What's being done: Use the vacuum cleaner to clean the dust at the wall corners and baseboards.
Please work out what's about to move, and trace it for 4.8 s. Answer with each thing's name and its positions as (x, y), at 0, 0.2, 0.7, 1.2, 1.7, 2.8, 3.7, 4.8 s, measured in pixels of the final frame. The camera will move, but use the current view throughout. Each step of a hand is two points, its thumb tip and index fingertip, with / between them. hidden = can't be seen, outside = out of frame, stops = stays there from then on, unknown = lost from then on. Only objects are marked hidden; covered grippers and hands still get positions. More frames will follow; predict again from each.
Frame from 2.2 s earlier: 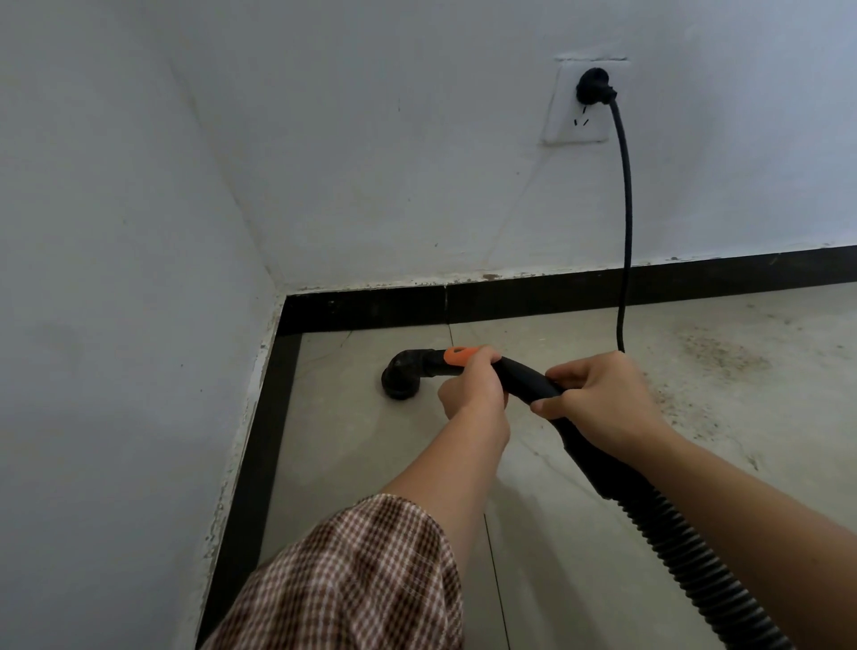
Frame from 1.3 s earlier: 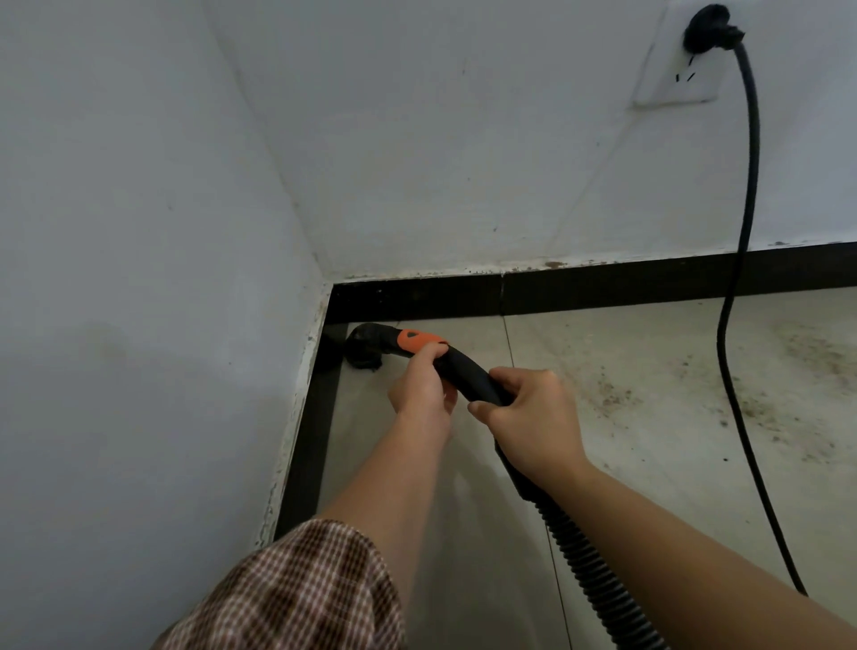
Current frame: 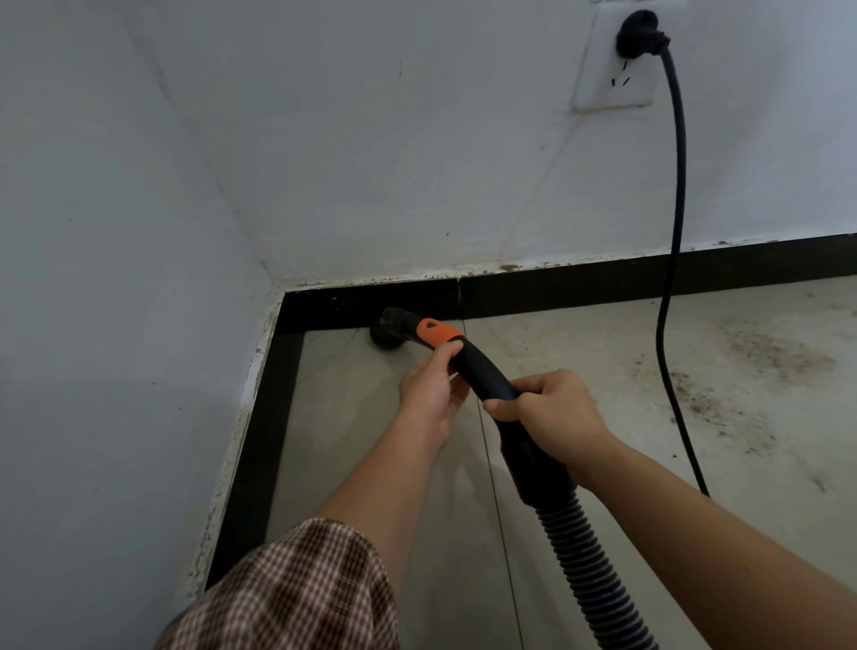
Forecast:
black vacuum hose handle with orange slider and round brush nozzle: (477, 367) (502, 368) (548, 374) (582, 379) (610, 371) (636, 384) (728, 447) outside
left hand: (463, 347)/(463, 351) (487, 344)/(487, 349) (533, 349)/(528, 355) (565, 355)/(554, 365) (593, 346)/(583, 354) (618, 357)/(606, 365) (694, 411)/(679, 431) outside
right hand: (485, 403)/(489, 400) (507, 403)/(514, 400) (558, 408)/(559, 406) (607, 420)/(607, 425) (628, 410)/(630, 412) (666, 426)/(664, 429) (780, 500)/(771, 498) outside

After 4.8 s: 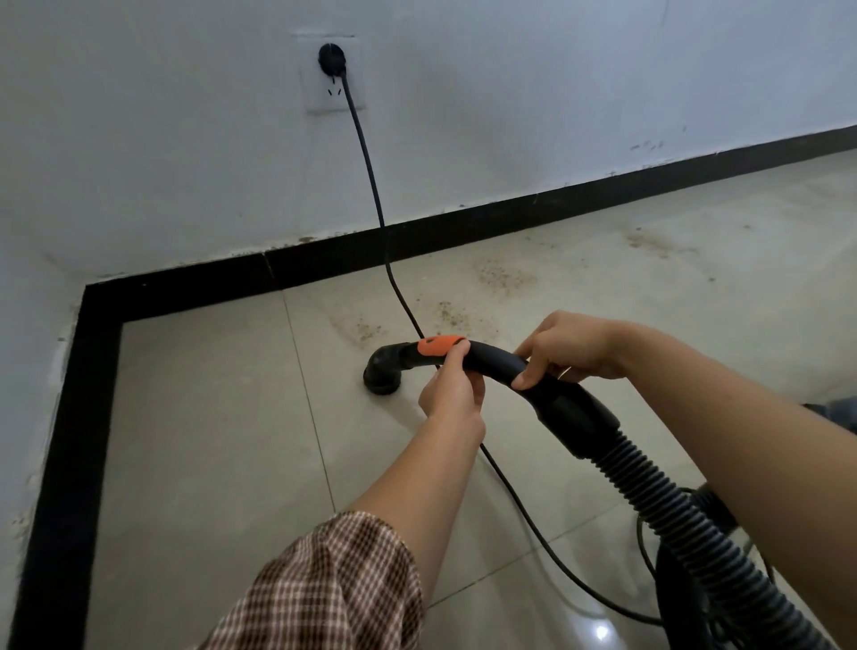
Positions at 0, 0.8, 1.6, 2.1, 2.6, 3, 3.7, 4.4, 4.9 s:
black vacuum hose handle with orange slider and round brush nozzle: (489, 360) (459, 347) (419, 325) (401, 313) (388, 299) (380, 292) (416, 293) (442, 306) (467, 320)
left hand: (475, 342)/(467, 357) (446, 329)/(442, 340) (410, 310)/(405, 319) (391, 298)/(386, 305) (379, 285)/(377, 291) (371, 277)/(371, 284) (409, 279)/(406, 287) (433, 292)/(428, 304) (454, 304)/(449, 320)
right hand: (519, 386)/(512, 371) (481, 376)/(475, 363) (434, 354)/(432, 346) (410, 339)/(408, 333) (391, 324)/(388, 314) (379, 314)/(380, 303) (424, 315)/(421, 310) (456, 330)/(458, 330) (484, 343)/(485, 337)

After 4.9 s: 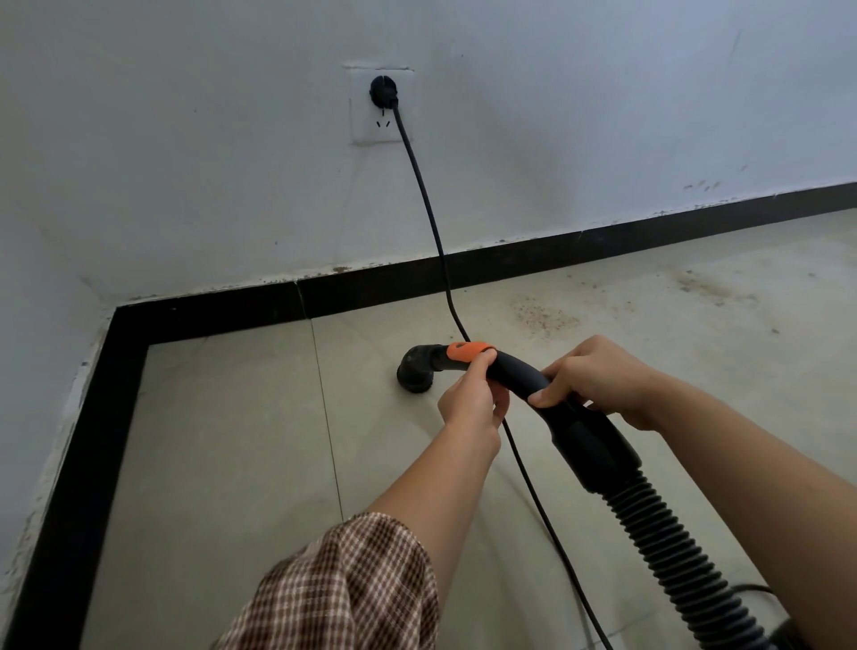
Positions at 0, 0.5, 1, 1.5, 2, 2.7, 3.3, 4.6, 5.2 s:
black vacuum hose handle with orange slider and round brush nozzle: (514, 373) (549, 405) (604, 436) (649, 478) (807, 453) (643, 462) (590, 422) (545, 338) (516, 321)
left hand: (499, 354)/(492, 369) (536, 385)/(528, 398) (586, 411)/(579, 426) (628, 450)/(610, 454) (759, 431)/(731, 431) (620, 434)/(615, 436) (568, 397)/(568, 399) (525, 326)/(523, 331) (498, 308)/(496, 316)
right hand: (535, 403)/(535, 394) (582, 442)/(574, 425) (643, 478)/(630, 453) (702, 528)/(670, 492) outside/(852, 480) (685, 504)/(669, 486) (617, 461)/(601, 440) (566, 358)/(554, 346) (527, 339)/(524, 317)

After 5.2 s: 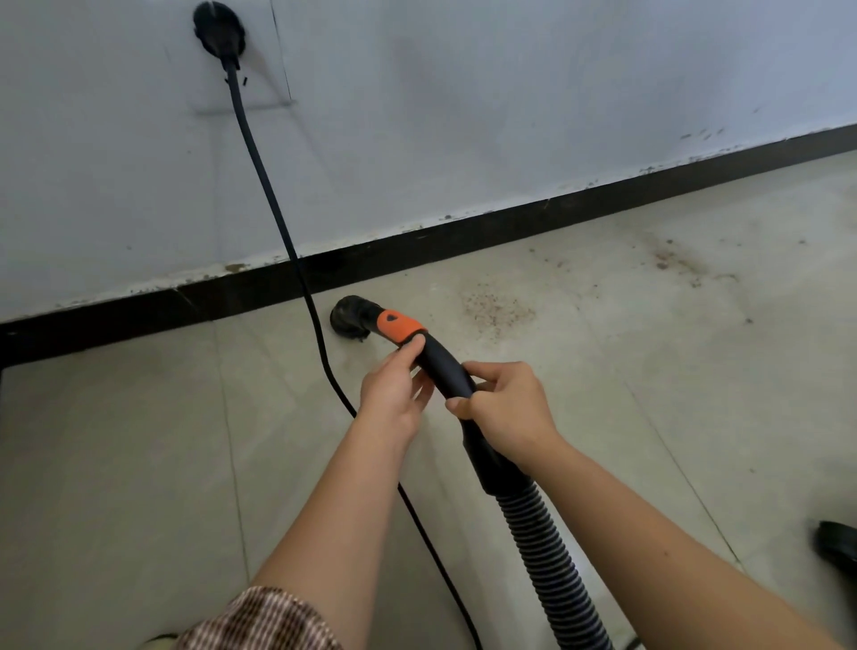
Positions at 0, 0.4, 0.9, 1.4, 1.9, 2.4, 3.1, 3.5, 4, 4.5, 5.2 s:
black vacuum hose handle with orange slider and round brush nozzle: (442, 366) (497, 389) (547, 429) (579, 462) (623, 491) (684, 516) (749, 627) (715, 625) (658, 558) (615, 503) (561, 440)
left hand: (425, 339)/(426, 343) (479, 360)/(475, 364) (527, 398)/(520, 400) (556, 429)/(547, 428) (597, 458)/(594, 464) (661, 481)/(650, 478) (732, 590)/(711, 573) (697, 586)/(675, 568) (644, 526)/(631, 514) (601, 472)/(593, 465) (550, 414)/(542, 411)
right hand: (449, 404)/(445, 380) (509, 431)/(503, 408) (573, 480)/(554, 445) (616, 520)/(595, 491) (673, 554)/(647, 516) (733, 586)/(710, 542) outside outside (683, 619)/(673, 579) (633, 550)/(623, 522) (577, 484)/(565, 456)

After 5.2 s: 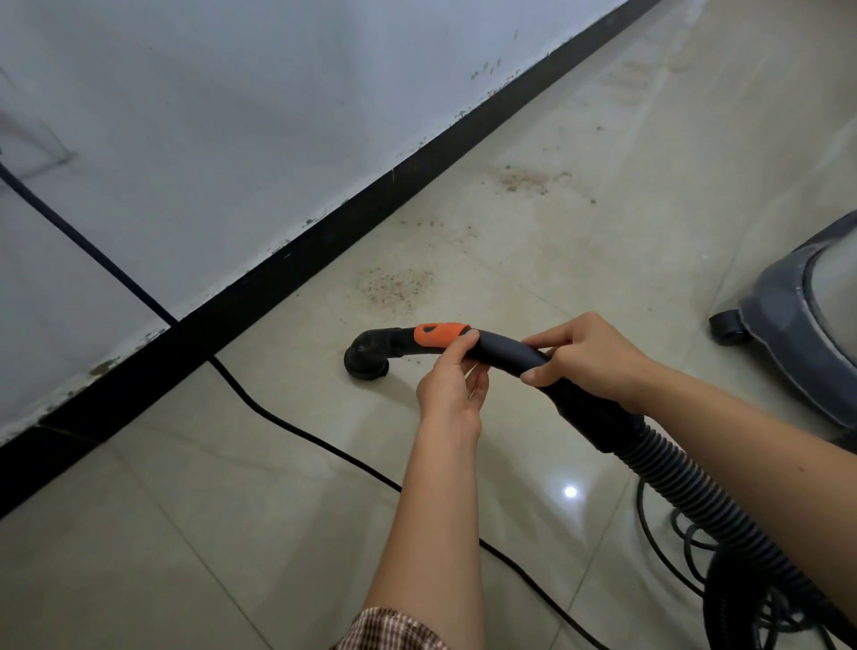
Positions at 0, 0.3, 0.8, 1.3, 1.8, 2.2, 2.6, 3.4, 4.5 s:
black vacuum hose handle with orange slider and round brush nozzle: (501, 351) (472, 345) (428, 332) (446, 333) (501, 340) (535, 350) (569, 363) (625, 381) (524, 335)
left hand: (482, 336)/(475, 339) (454, 326)/(448, 329) (413, 312)/(406, 320) (430, 315)/(423, 320) (482, 324)/(475, 326) (517, 332)/(511, 334) (552, 346)/(544, 347) (602, 359)/(594, 361) (508, 322)/(503, 323)
right hand: (530, 378)/(510, 360) (496, 369)/(478, 353) (441, 355)/(431, 337) (460, 358)/(451, 340) (521, 369)/(506, 349) (555, 380)/(543, 363) (592, 397)/(580, 377) (653, 418)/(643, 377) (539, 357)/(557, 344)

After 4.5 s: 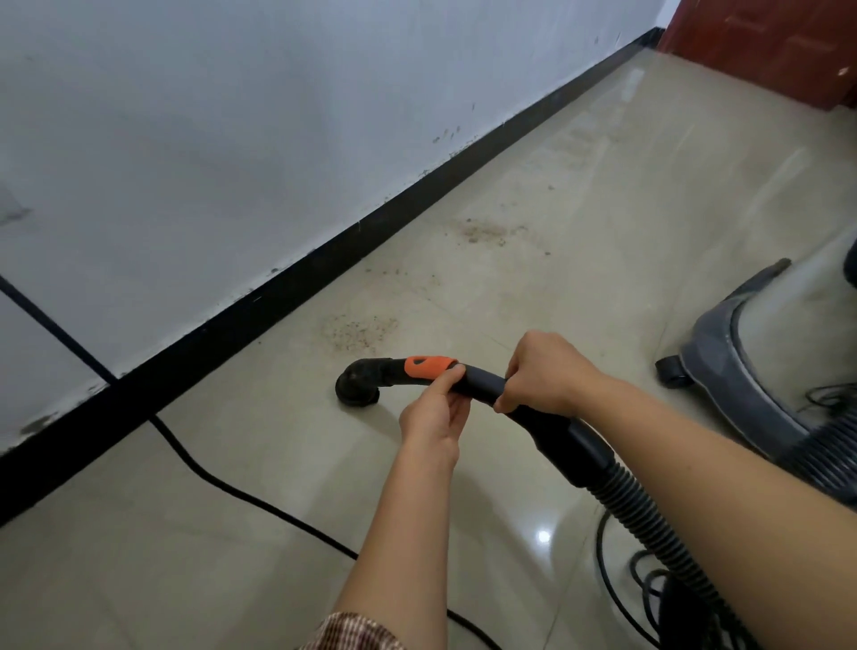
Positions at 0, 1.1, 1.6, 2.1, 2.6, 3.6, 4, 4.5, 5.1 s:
black vacuum hose handle with orange slider and round brush nozzle: (482, 385) (374, 362) (377, 351) (403, 346) (428, 354) (488, 366) (519, 372) (512, 379) (487, 368)
left hand: (467, 372)/(463, 372) (354, 341)/(350, 348) (359, 334)/(358, 339) (388, 327)/(389, 330) (410, 335)/(405, 342) (468, 345)/(460, 352) (500, 352)/(490, 359) (492, 359)/(482, 367) (468, 348)/(461, 355)
right hand: (496, 406)/(513, 393) (386, 383)/(388, 379) (387, 374)/(394, 375) (414, 369)/(421, 367) (442, 377)/(440, 370) (505, 391)/(507, 384) (540, 398)/(541, 392) (537, 404)/(532, 392) (505, 391)/(505, 384)

